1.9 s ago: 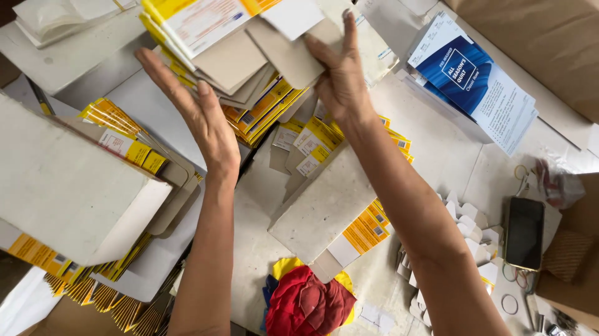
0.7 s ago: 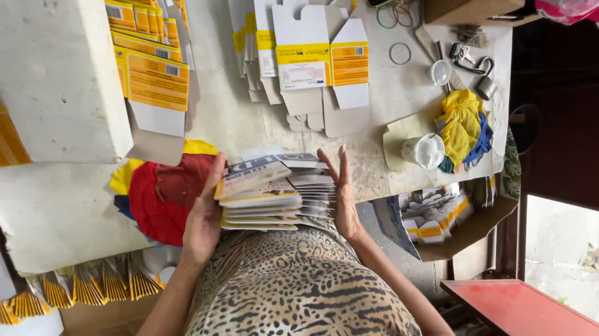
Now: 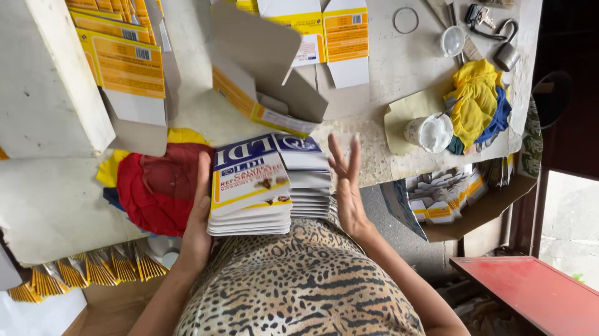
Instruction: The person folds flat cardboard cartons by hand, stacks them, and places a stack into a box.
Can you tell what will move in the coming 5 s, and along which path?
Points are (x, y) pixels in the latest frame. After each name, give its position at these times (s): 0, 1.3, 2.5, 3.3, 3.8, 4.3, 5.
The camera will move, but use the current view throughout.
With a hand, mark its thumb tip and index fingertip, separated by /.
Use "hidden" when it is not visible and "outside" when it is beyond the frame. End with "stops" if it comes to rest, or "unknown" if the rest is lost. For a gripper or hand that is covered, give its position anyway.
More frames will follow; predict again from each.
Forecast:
stack of yellow printed cartons: (267, 182) (281, 178) (286, 141) (268, 121) (266, 184) (237, 216) (86, 260)
left hand: (211, 196)/(209, 158) (225, 215)/(231, 182) (226, 211)/(230, 173) (240, 141)/(225, 113) (238, 205)/(229, 168) (220, 243)/(198, 228) outside
right hand: (346, 183)/(357, 140) (369, 183)/(350, 157) (369, 197)/(381, 163) (353, 75)/(390, 43) (332, 180)/(337, 112) (324, 173)/(298, 119) (151, 147)/(135, 176)

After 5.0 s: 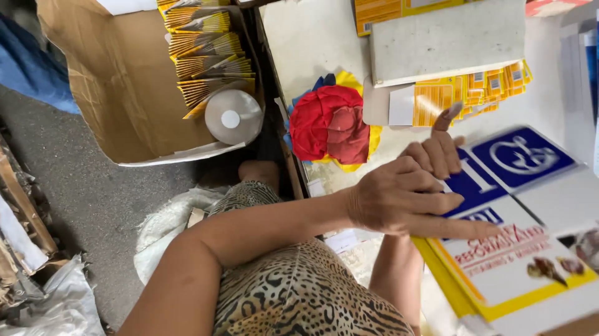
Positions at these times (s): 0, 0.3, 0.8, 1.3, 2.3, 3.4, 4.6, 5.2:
stack of yellow printed cartons: (505, 219) (501, 184) (233, 45) (218, 96) (209, 64) (238, 60) hidden hidden
left hand: (445, 215)/(488, 239) (440, 175)/(468, 172) (214, 70)/(214, 55) (198, 106)/(191, 64) (197, 58)/(202, 51) (246, 77)/(251, 46) (418, 31)/(410, 4) (456, 2)/outside
right hand: (433, 172)/(415, 163) (459, 156)/(452, 150) (284, 104)/(314, 9) (259, 110)/(208, 78) (215, 85)/(190, 60) (227, 90)/(227, 32) outside outside

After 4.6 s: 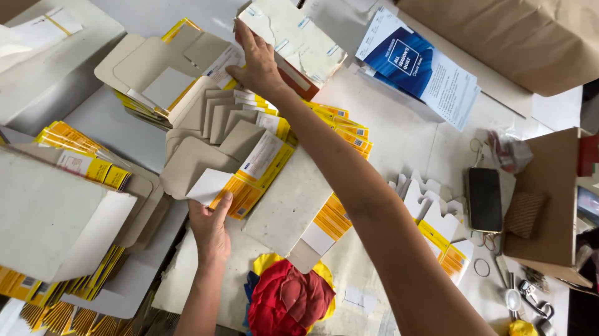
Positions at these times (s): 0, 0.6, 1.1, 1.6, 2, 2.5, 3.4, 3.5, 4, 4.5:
stack of yellow printed cartons: (229, 149) (234, 146) (253, 144) (358, 216) (442, 315) (408, 320) (442, 326) (462, 309) (446, 311) (455, 324)
left hand: (230, 198)/(208, 183) (226, 173)/(190, 156) (235, 158)/(226, 148) (319, 229)/(316, 218) (409, 323)/(421, 305) (382, 306)/(377, 292) (416, 323)/(414, 305) (426, 326)/(422, 290) outside/(412, 280) outside/(431, 303)
right hand: (227, 75)/(237, 22) (267, 81)/(272, 15) (293, 107)/(281, 56) (390, 212)/(451, 131) (437, 331)/(483, 288) (481, 332)/(483, 287) (511, 311)/(503, 280) (514, 328)/(492, 292) (510, 330)/(495, 294) outside/(492, 306)

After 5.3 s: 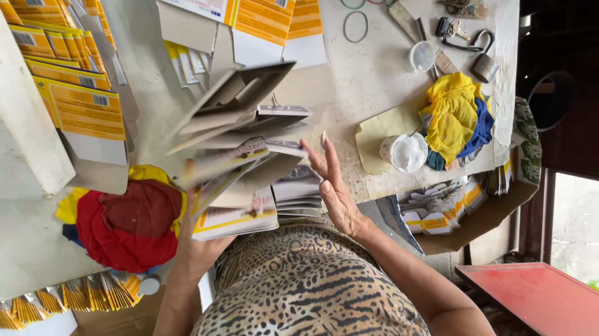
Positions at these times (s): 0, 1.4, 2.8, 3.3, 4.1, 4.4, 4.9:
stack of yellow printed cartons: (251, 168) (256, 156) (257, 175) (283, 182) (241, 163) (147, 220) (134, 256)
left hand: (242, 224)/(226, 192) (233, 237)/(217, 193) (195, 245)/(70, 195) (230, 250)/(217, 223) (114, 296)/(112, 265) outside outside
right hand: (327, 184)/(332, 136) (324, 185)/(367, 136) (228, 170)/(204, 119) (310, 167)/(280, 159) (188, 267)/(161, 173) (66, 330)/(21, 275) (76, 312)/(23, 316)

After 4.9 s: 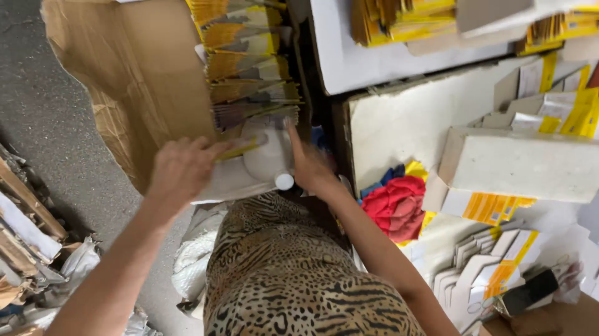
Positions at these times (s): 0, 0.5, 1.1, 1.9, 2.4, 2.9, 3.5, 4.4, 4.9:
white plastic glue jug: (270, 157) (269, 157) (345, 205) (372, 117) outside outside outside outside outside
left hand: (215, 155)/(228, 143) (242, 133)/(253, 123) (261, 156)/(270, 138) (291, 184)/(287, 173) (444, 231)/(467, 225) outside outside outside (452, 302)/(476, 305)
right hand: (298, 166)/(292, 120) (280, 179)/(285, 146) (420, 241)/(449, 204) (436, 151)/(568, 93) outside outside outside outside (523, 307)/outside

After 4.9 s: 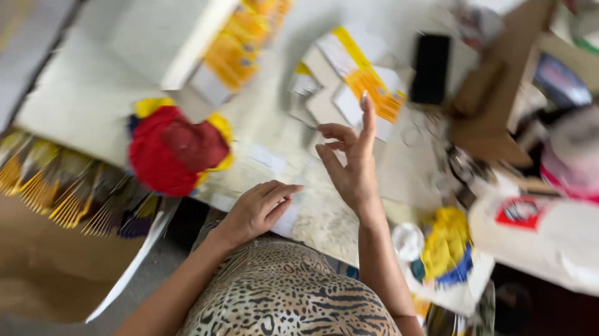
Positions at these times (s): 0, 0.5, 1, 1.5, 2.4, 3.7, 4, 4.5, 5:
stack of yellow printed cartons: hidden hidden outside outside outside (47, 215) (69, 185) outside hidden
left hand: (288, 201)/(299, 183) outside outside outside outside (102, 204)/(82, 171) (91, 211)/(75, 169) outside outside
right hand: (324, 144)/(377, 99) (108, 31)/outside outside outside (11, 83)/outside (97, 222)/(61, 222) (54, 221)/(25, 208) outside outside

